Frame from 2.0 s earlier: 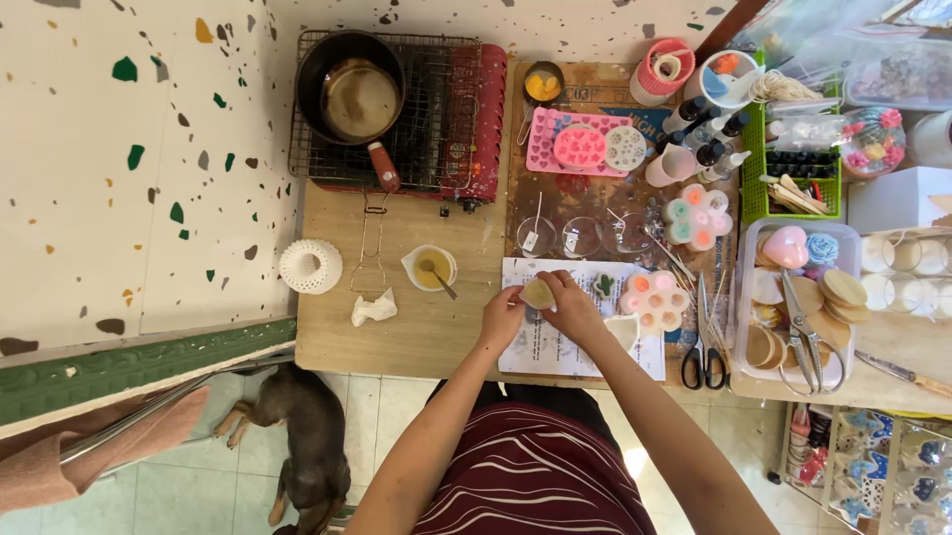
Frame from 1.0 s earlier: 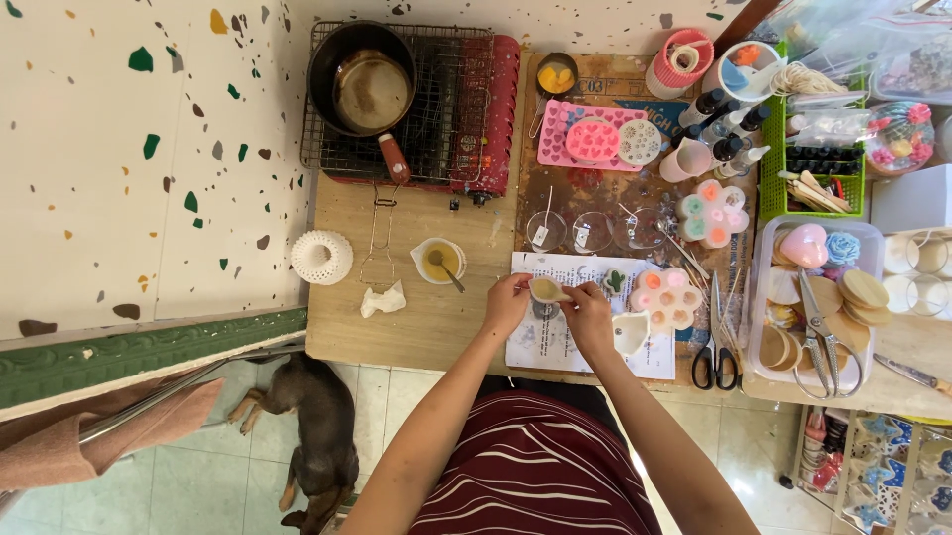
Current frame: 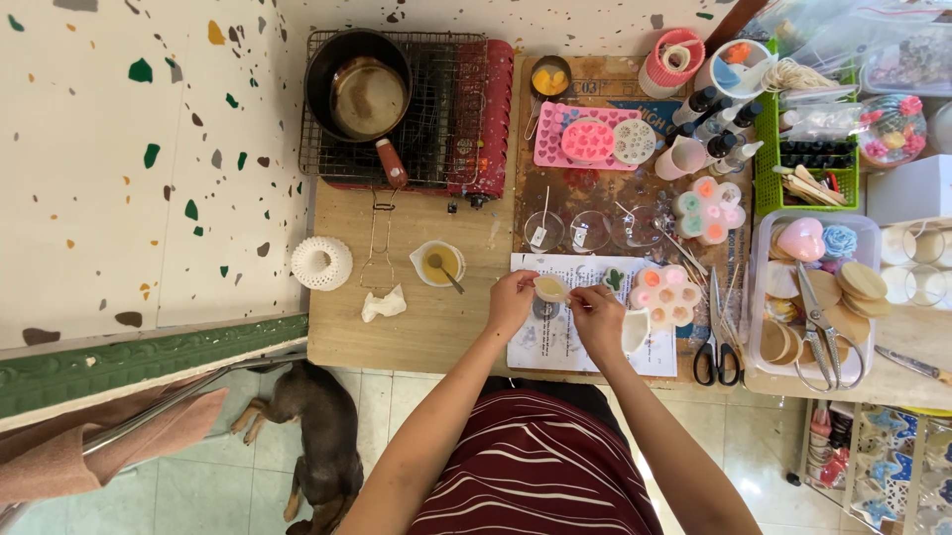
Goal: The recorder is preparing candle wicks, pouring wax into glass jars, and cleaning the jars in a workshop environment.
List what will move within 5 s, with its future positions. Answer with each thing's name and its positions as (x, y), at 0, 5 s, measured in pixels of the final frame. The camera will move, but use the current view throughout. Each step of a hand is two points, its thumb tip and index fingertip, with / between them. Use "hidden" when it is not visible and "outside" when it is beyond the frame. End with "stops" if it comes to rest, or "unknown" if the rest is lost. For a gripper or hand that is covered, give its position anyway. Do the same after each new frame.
right hand: (573, 299)/(573, 291) (630, 235)/(685, 176)

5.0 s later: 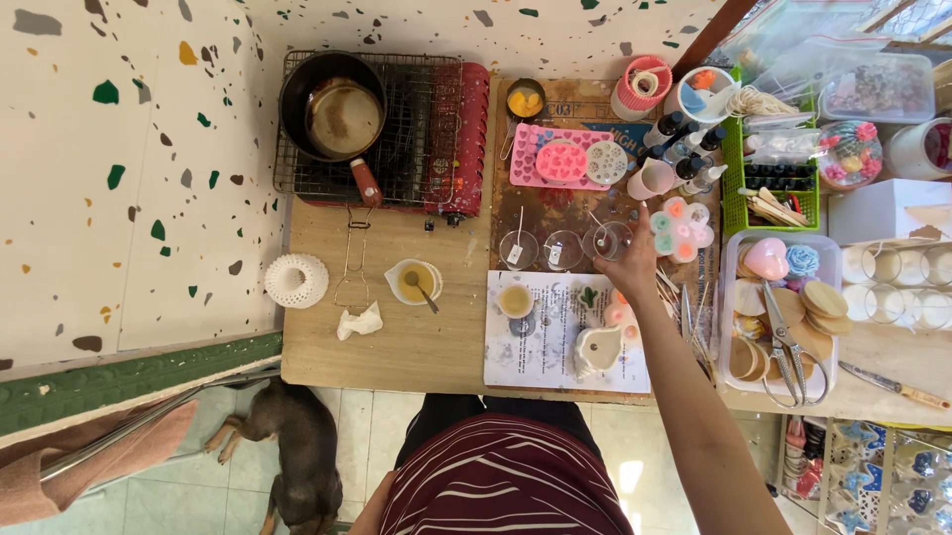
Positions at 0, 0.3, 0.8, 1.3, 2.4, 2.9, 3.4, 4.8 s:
crumpled white tissue: (359, 321) (359, 321) (359, 321) (376, 301) (435, 377) (452, 372) (470, 370) (398, 384)
right hand: (597, 260)/(647, 204) (604, 269)/(656, 210) (694, 315)/(659, 279) (539, 381)/(517, 371) (411, 448)/(427, 403) (454, 412)/(445, 387) (457, 437)/(456, 393) (604, 221)/(606, 213)

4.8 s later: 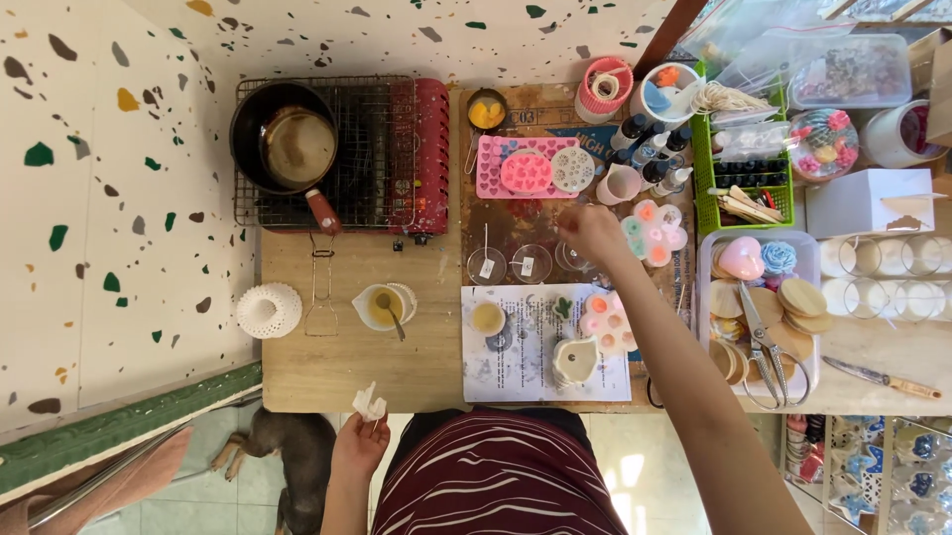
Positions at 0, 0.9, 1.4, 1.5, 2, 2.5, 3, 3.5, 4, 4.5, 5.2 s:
crumpled white tissue: (369, 403) (376, 404) (372, 408) (373, 406) (374, 405) (391, 378) (372, 359) stops
pale wooden wick-holder stick: hidden hidden hidden hidden hidden hidden (723, 207) (699, 210) (560, 218) (557, 224) (561, 244)
left hand: (360, 412)/(371, 405) (365, 413)/(375, 408) (362, 415)/(372, 411) (362, 413)/(372, 410) (364, 411)/(374, 406) (378, 379)/(385, 378) (355, 391)/(357, 388) (549, 289)/(546, 273) (567, 230)/(560, 227) (569, 228)/(567, 222) (559, 264)/(554, 257)
right hand: (561, 232)/(563, 222) (553, 241)/(551, 219) (582, 239)/(579, 229) (584, 243)/(582, 234) (587, 243)/(585, 236) (633, 238)/(636, 224) (736, 219)/(741, 211) (729, 201)/(736, 199) (592, 208)/(593, 205) (586, 211)/(589, 209) (598, 236)/(596, 231)

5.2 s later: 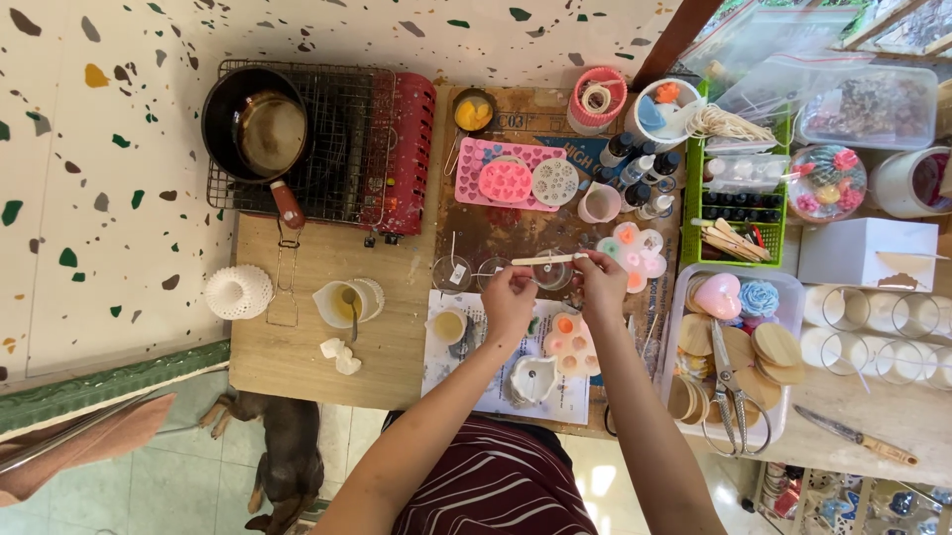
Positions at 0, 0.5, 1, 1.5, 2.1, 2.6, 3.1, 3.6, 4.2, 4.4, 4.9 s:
tan wooden wick-holder stick: hidden hidden hidden (730, 224) (597, 253) (499, 265) (492, 264) (489, 266) (491, 264) stops
left hand: (533, 283)/(529, 275) (517, 278)/(519, 269) (487, 289)/(492, 281) (424, 301)/(427, 293) (477, 279)/(468, 260) (491, 283)/(495, 257) (489, 286)/(494, 263) (489, 287)/(493, 265) (479, 302)/(477, 282) (471, 307)/(472, 289) (392, 320)/(394, 302)
right hand: (580, 258)/(579, 252) (585, 272)/(584, 265) (720, 248)/(726, 245) (741, 233)/(744, 233) (647, 275)/(645, 266) (533, 291)/(533, 284) (518, 288)/(519, 280) (522, 284)/(519, 281) (516, 286)/(515, 278) (521, 288)/(523, 280) (745, 237)/(748, 231)

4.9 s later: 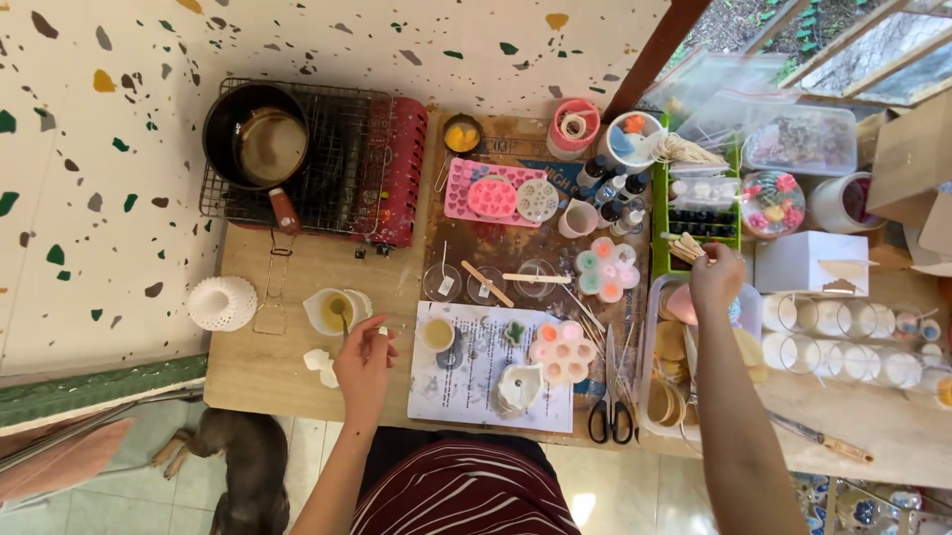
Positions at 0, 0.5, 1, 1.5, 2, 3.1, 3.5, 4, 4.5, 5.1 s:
light wooden wick-holder stick: hidden hidden (674, 236) (548, 276) (435, 269) (425, 279) (411, 289) stops
long metal spoon: (342, 317) (342, 317) (342, 317) (342, 317) (342, 317) (342, 317) (342, 317) (332, 308) (321, 317) (321, 311)
left hand: (382, 335)/(384, 318) (377, 332)/(381, 317) (394, 312)/(395, 301) (435, 245)/(445, 245) (434, 288)/(435, 274) (387, 324)/(389, 299) (338, 381)/(337, 362) (352, 347)/(317, 312) (344, 336)/(323, 296) (344, 338)/(329, 296)
right hand: (704, 253)/(705, 247) (709, 244)/(712, 238) (695, 240)/(696, 240) (607, 284)/(600, 278) (470, 294)/(467, 294) (454, 303)/(455, 296) (431, 312)/(435, 305) (325, 319)/(324, 309) (315, 323)/(318, 317) (310, 319)/(309, 311)

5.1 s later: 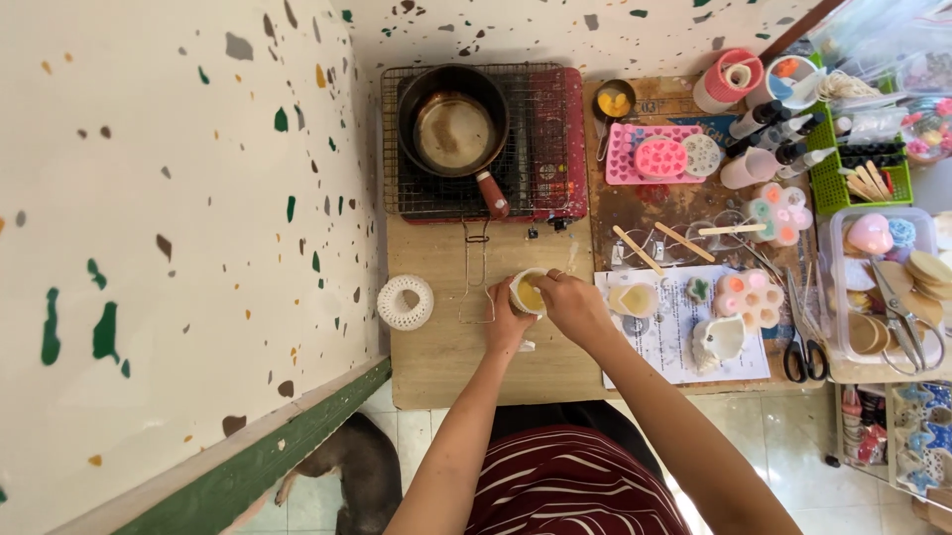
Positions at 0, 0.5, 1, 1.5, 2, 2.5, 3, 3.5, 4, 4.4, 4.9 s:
crumpled white tissue: (527, 346) (527, 346) (527, 346) (527, 346) (538, 355) (537, 358) (550, 335) stops
long metal spoon: (538, 287) (550, 308) (580, 334) (615, 335) (663, 340) (660, 336) (657, 347) stops
plastic pouring beaker of yellow wax: (530, 291) (535, 291) (550, 289) (558, 295) (560, 290) (560, 290) (559, 292) (558, 290) (556, 289) (560, 290) (598, 310)
left hand: (536, 317)/(515, 276) (537, 317)/(517, 277) (552, 314)/(533, 275) (556, 321)/(532, 278) (525, 358)/(513, 327) (504, 364)/(496, 341) (556, 331)/(531, 288) (564, 312)/(540, 271) (559, 316)/(541, 271) (558, 318)/(542, 273) (549, 313)/(546, 282)
right hand: (543, 293)/(536, 287) (562, 332)/(557, 323) (602, 391)/(599, 367) (638, 379)/(636, 363) (677, 381)/(673, 369) (666, 366)/(670, 351) (589, 324)/(595, 305) (579, 303)/(585, 282) (578, 301)/(584, 298) (582, 305)/(589, 304) (619, 334)/(627, 336)

